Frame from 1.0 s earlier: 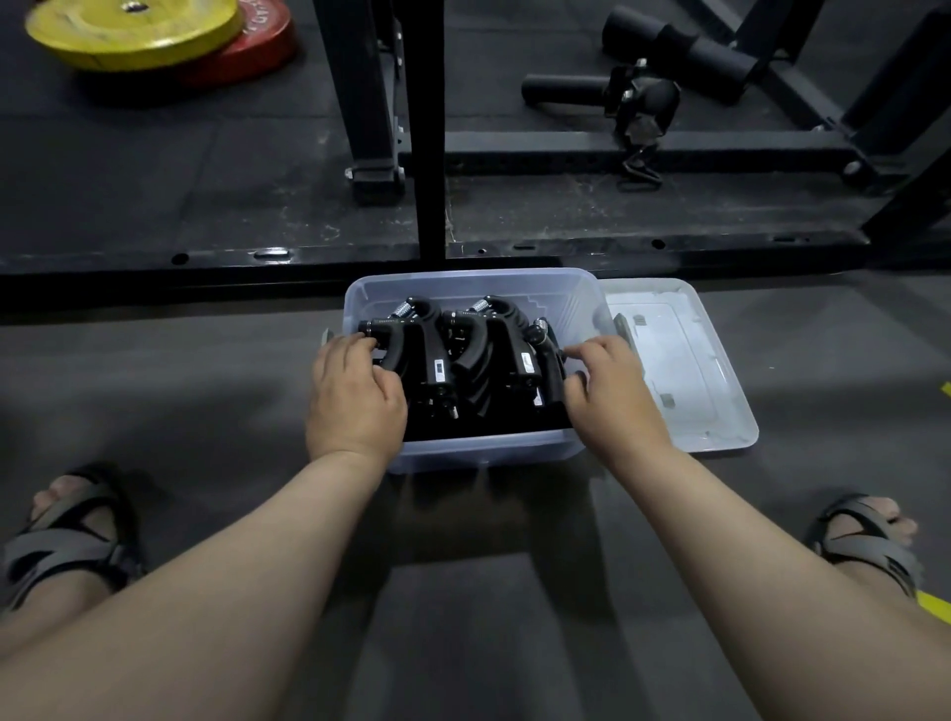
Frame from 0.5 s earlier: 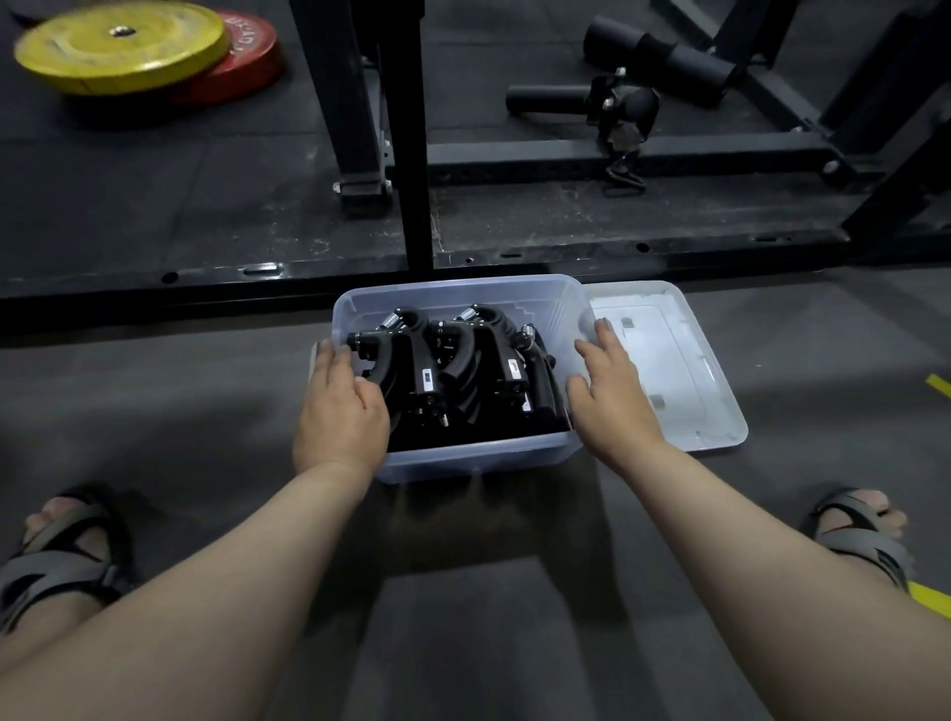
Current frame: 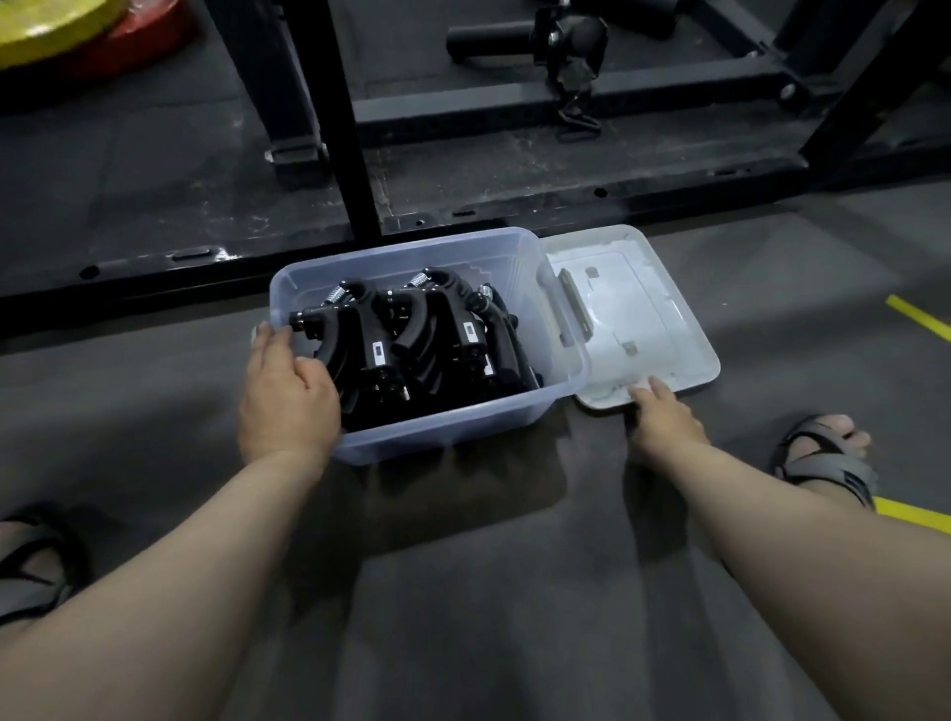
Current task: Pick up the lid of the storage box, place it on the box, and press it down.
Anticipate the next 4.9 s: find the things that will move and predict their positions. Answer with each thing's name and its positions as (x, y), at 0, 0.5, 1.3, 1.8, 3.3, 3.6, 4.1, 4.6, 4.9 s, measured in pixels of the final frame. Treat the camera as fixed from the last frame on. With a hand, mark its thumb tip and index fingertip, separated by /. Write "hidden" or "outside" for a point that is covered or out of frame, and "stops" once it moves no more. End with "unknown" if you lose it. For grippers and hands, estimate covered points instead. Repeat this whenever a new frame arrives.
white plastic box lid: (624, 315) (640, 332) (704, 76) (507, 192) (426, 329) (426, 330) (430, 328) (425, 331) (418, 333)
left hand: (292, 358)/(279, 321) (292, 358)/(279, 321) (292, 362)/(285, 325) (246, 337)/(278, 341) (288, 342)/(289, 356) (283, 344)/(282, 360) (337, 333)/(293, 296) (472, 313)/(434, 271) (492, 309)/(467, 263)
right hand: (640, 430)/(630, 393) (686, 425)/(659, 411) outside (664, 135)/(635, 165) (538, 277)/(546, 260) (537, 276)/(544, 259) (394, 330)/(398, 281) (491, 301)/(493, 257) (532, 286)/(552, 258)

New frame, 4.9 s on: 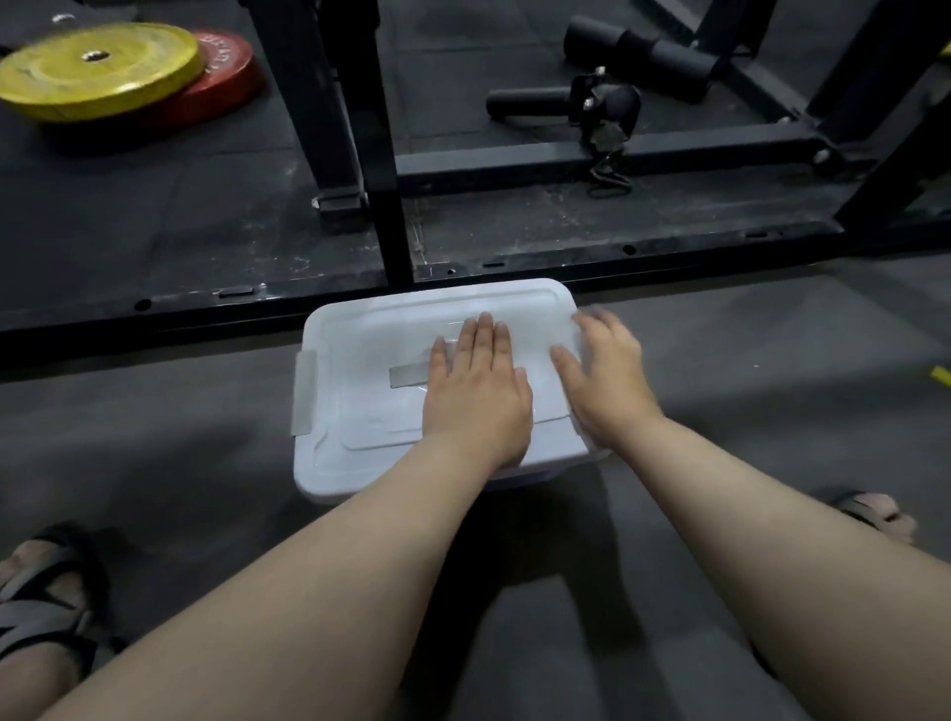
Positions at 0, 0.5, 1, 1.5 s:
left hand: (517, 366)/(495, 320) (531, 366)/(509, 320) (534, 365)/(511, 320) (389, 431)/(370, 388)
right hand: (558, 346)/(579, 317) (559, 347)/(587, 342) (570, 347)/(586, 339) (553, 352)/(596, 320)

